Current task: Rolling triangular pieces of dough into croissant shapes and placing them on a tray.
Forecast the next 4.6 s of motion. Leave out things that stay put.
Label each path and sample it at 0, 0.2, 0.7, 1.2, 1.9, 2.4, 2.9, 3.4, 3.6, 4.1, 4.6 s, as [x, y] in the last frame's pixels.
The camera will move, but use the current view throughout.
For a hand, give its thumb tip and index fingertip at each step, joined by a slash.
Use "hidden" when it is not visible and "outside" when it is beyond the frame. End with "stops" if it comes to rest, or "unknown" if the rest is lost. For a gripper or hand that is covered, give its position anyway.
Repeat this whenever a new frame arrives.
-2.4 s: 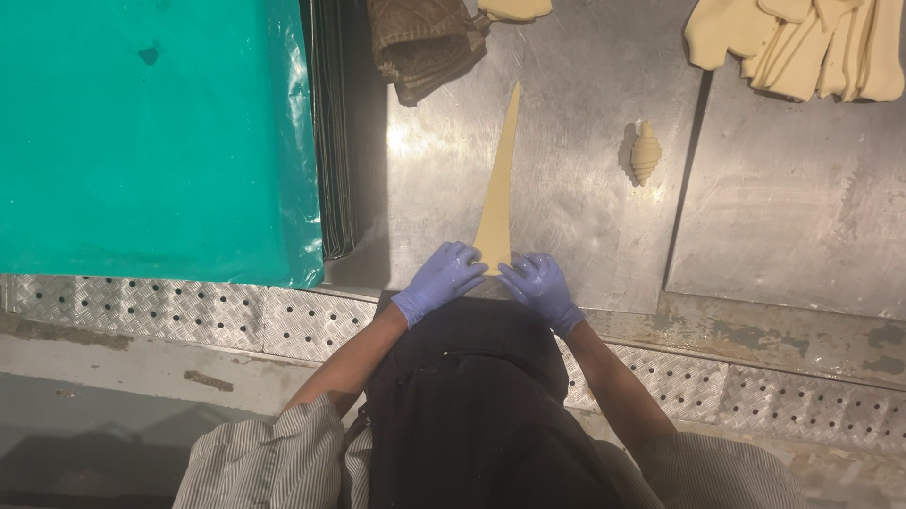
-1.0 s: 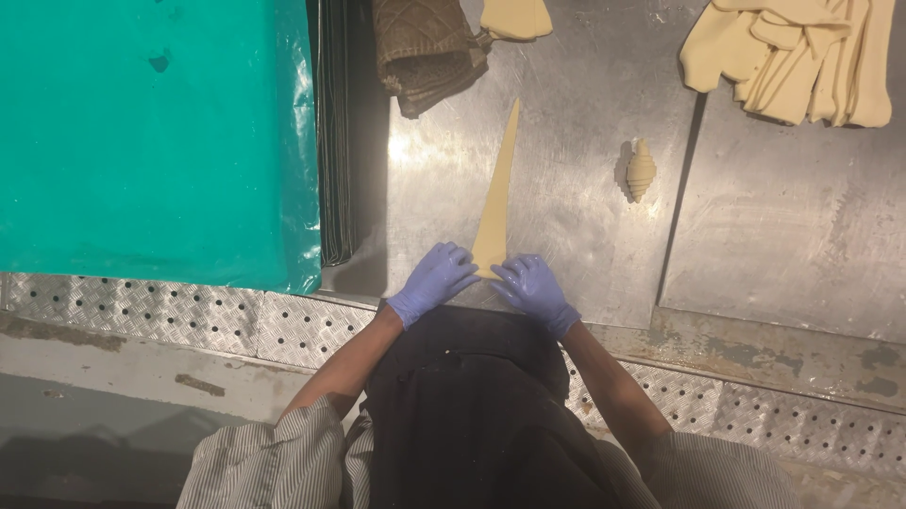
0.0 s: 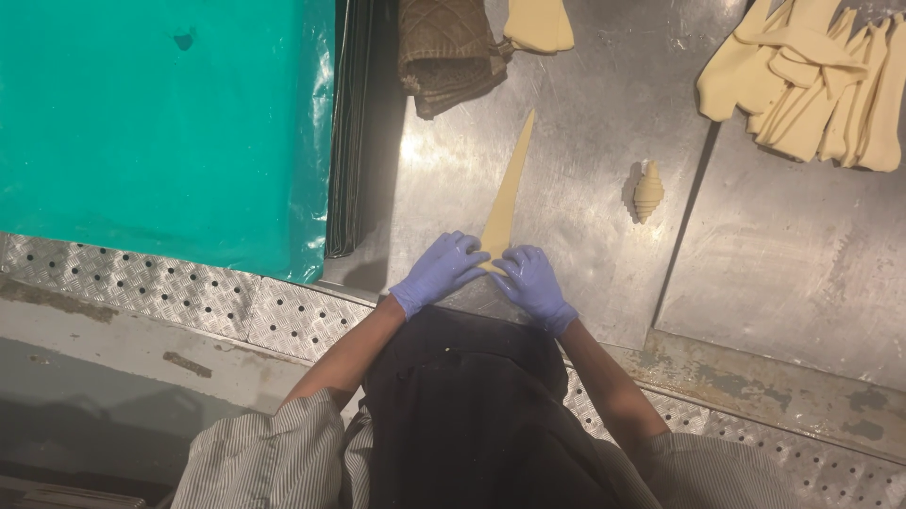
pale croissant dough piece: [501, 226] [500, 225] [501, 220] [500, 215] [515, 219] [535, 225] [556, 239] [542, 252] [536, 255] [520, 262] [499, 262]
left hand: [483, 274]/[485, 260] [485, 272]/[486, 258] [487, 265]/[489, 250] [500, 244]/[503, 225] [509, 228]/[518, 207] [521, 232]/[530, 211] [541, 250]/[553, 228] [526, 258]/[542, 234] [523, 267]/[541, 240] [499, 271]/[522, 242] [482, 277]/[506, 239]
right hand: [494, 278]/[496, 261] [493, 276]/[495, 257] [497, 267]/[500, 249] [507, 251]/[533, 210] [517, 234]/[517, 171] [543, 243]/[541, 181] [561, 259]/[569, 192] [560, 270]/[566, 211] [555, 271]/[560, 211] [532, 281]/[537, 213] [504, 284]/[513, 205]

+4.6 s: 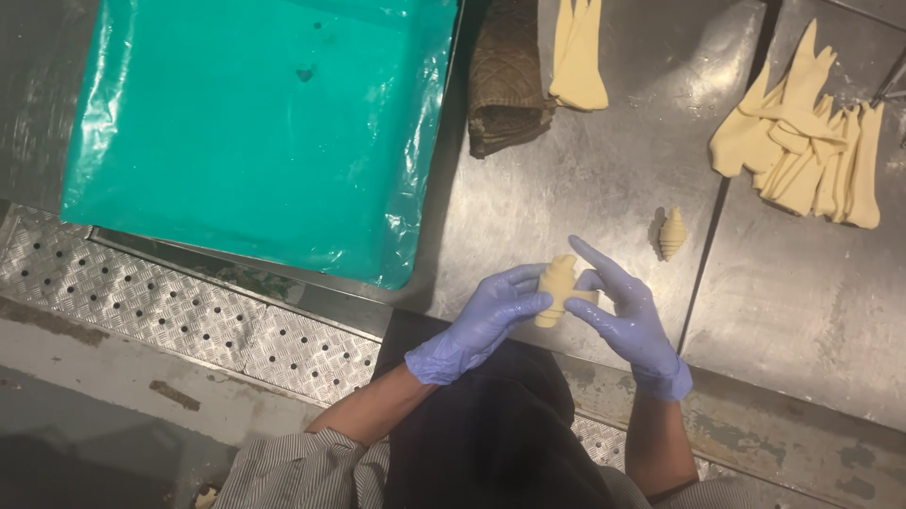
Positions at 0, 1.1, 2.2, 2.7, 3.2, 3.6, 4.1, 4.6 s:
pale croissant dough piece: [558, 288] [557, 286] [544, 273] [551, 275] [530, 198] [512, 90] outside outside
left hand: [547, 299]/[558, 271] [545, 297]/[559, 270] [544, 289]/[550, 260] [543, 289]/[552, 256] [505, 195]/[524, 172] [488, 65]/[502, 54] outside outside
right hand: [564, 307]/[573, 240] [570, 298]/[580, 238] [559, 285]/[565, 230] [564, 279]/[569, 220] [542, 171]/[517, 137] [550, 142]/[567, 96] [637, 221]/[645, 198] [590, 159]/[597, 139]

